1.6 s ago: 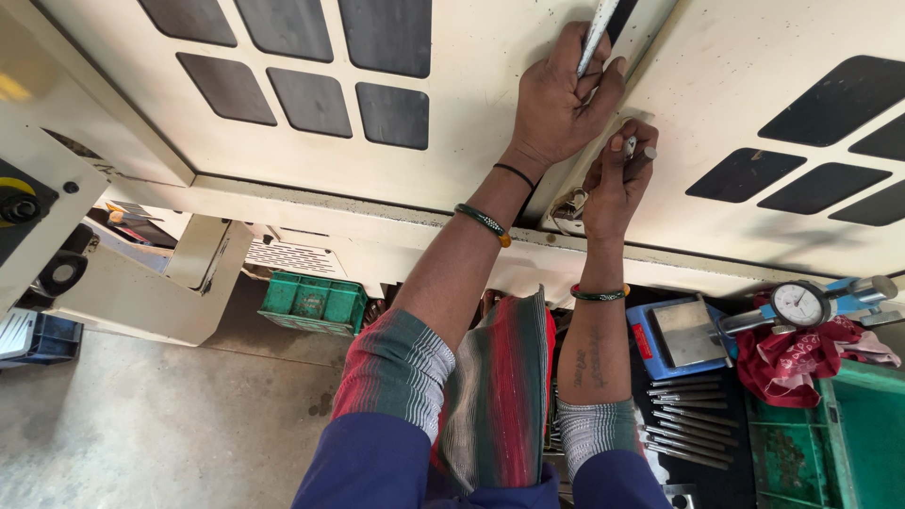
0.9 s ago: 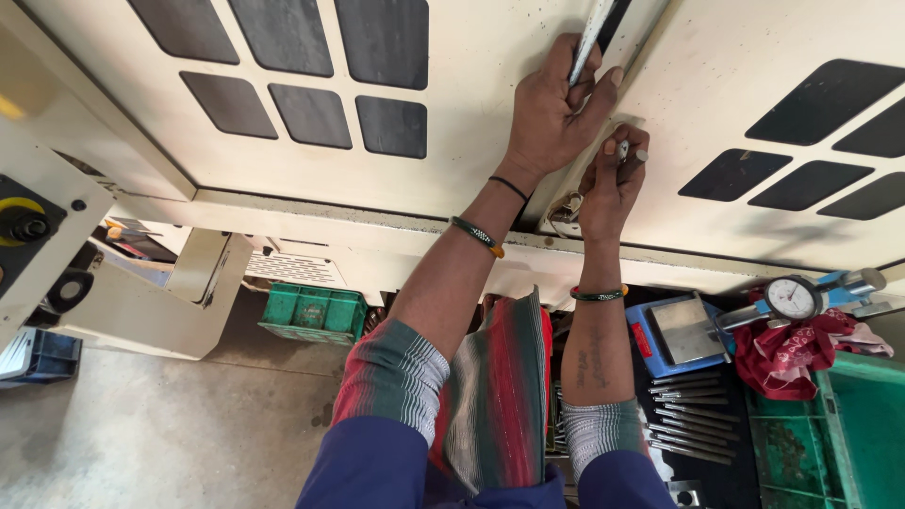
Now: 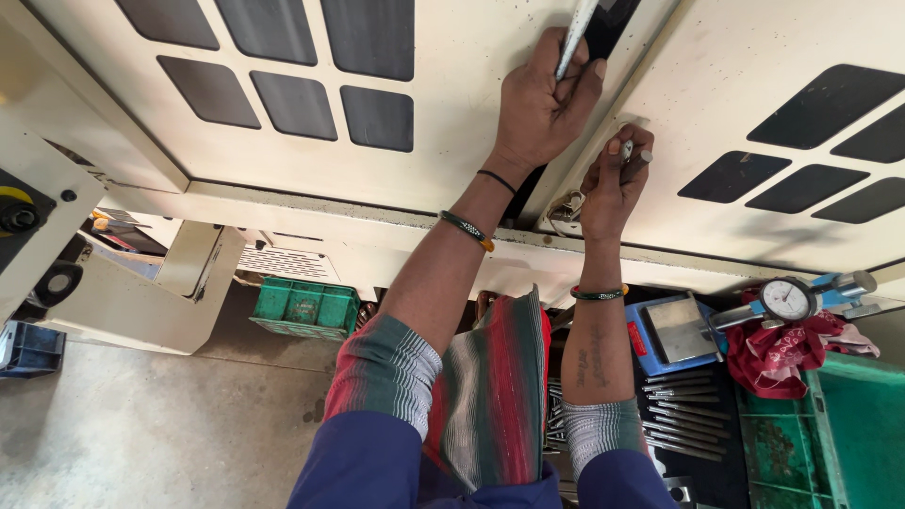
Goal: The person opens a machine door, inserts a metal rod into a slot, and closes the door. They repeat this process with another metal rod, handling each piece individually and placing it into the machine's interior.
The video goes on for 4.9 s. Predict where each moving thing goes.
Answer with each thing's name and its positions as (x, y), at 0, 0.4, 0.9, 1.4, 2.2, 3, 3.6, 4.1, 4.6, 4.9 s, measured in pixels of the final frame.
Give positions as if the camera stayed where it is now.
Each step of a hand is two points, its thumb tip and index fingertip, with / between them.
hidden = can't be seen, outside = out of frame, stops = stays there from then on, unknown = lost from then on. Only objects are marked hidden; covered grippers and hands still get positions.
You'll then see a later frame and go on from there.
cream sliding machine door with windows: (337, 105) (330, 104) (320, 105) (269, 100) outside outside outside outside outside outside
metal rod: (638, 158) (641, 159) (644, 161) (640, 169) (421, 83) (345, 31) outside outside outside outside
left hand: (599, 63)/(579, 61) (588, 60)/(569, 59) (575, 60)/(556, 56) (506, 54)/(487, 51) outside outside outside outside outside outside
right hand: (616, 139)/(616, 140) (620, 140)/(618, 140) (622, 140)/(620, 141) (622, 150)/(622, 133) (435, 59)/(434, 57) outside outside outside outside outside

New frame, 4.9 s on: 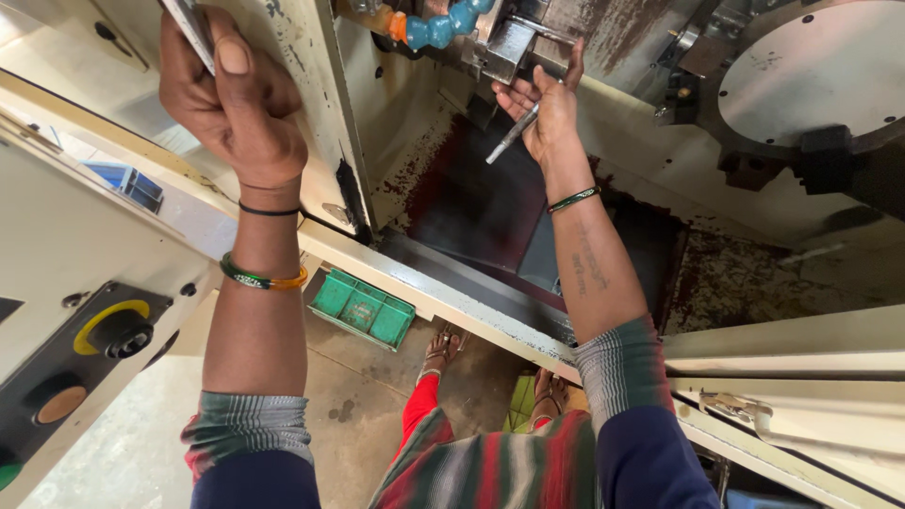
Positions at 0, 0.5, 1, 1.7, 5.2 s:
cream sliding machine door with windows: (269, 92) (268, 94) (323, 113) (504, 160) hidden
machined metal rod: (513, 133) (523, 164) hidden hidden outside
left hand: (225, 46)/(230, 34) (225, 46)/(232, 15) (315, 77)/(316, 85) (645, 269)/(656, 238) unknown
right hand: (542, 68)/(580, 45) (539, 80)/(563, 56) (254, 372)/(241, 345) (101, 498)/(42, 455) outside

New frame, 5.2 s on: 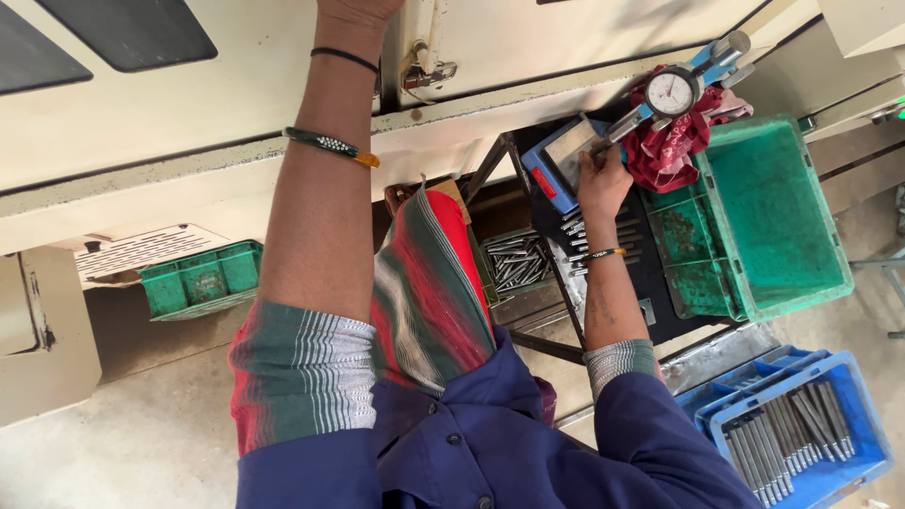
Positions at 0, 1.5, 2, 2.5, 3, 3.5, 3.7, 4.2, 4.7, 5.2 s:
machined metal rod: (600, 147) (562, 179) (458, 196) (184, 304) (164, 348) (163, 322) (215, 298) (265, 318) (278, 328) (297, 323)
flat metal snap gauges: (643, 311) (643, 311) (643, 311) (614, 316) (604, 307) (483, 269) (342, 284) (277, 350) (286, 357) (292, 360)
right hand: (582, 154)/(598, 146) (540, 190)/(552, 185) (518, 254)/(544, 221) (583, 311)/(625, 300) (585, 296)/(622, 293) (507, 220)/(492, 240) (369, 221)/(354, 235) (308, 252)/(309, 293) (313, 261)/(314, 293) (316, 270)/(319, 293)

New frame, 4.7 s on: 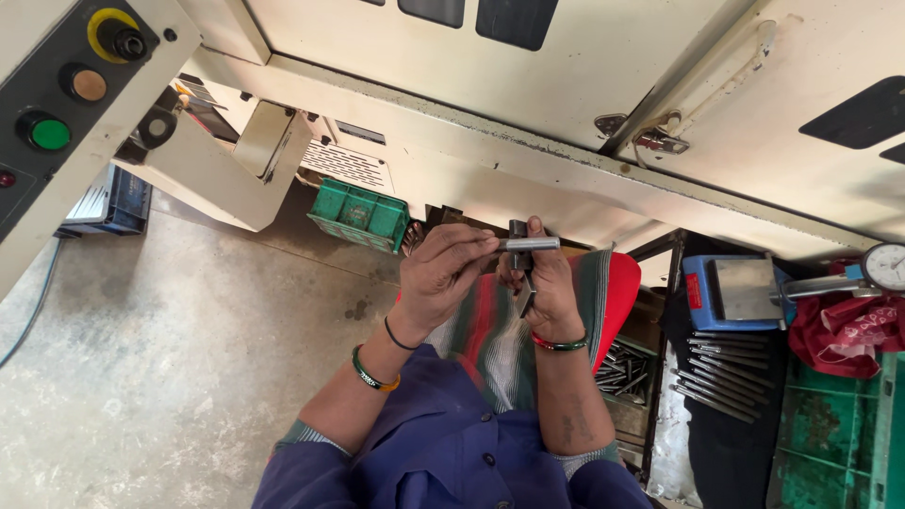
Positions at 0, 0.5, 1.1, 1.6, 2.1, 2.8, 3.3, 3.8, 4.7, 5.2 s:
machined metal rod: (513, 245) (513, 254) (513, 256) (509, 277) (482, 287) (439, 223) (474, 223) (522, 256) (512, 275) (524, 279)
flat metal snap gauges: (520, 264) (518, 271) (517, 274) (513, 269) (537, 273) (532, 240) (506, 269) (527, 278) (514, 282) (520, 283)
left hand: (488, 255)/(493, 240) (489, 267)/(496, 245) (496, 271)/(496, 244) (519, 308)/(489, 285) (499, 295)/(490, 295) (489, 241)/(480, 244) (500, 239)/(487, 239) (491, 263)/(512, 236) (502, 282)/(491, 271) (503, 283)/(498, 273)
right hand: (539, 222)/(519, 247) (534, 231)/(520, 249) (540, 230)/(517, 254) (526, 239)/(515, 265) (546, 230)/(537, 258) (564, 238)/(557, 226) (529, 243)/(508, 251) (542, 238)/(524, 245) (532, 253)/(509, 277) (539, 251)/(513, 278)

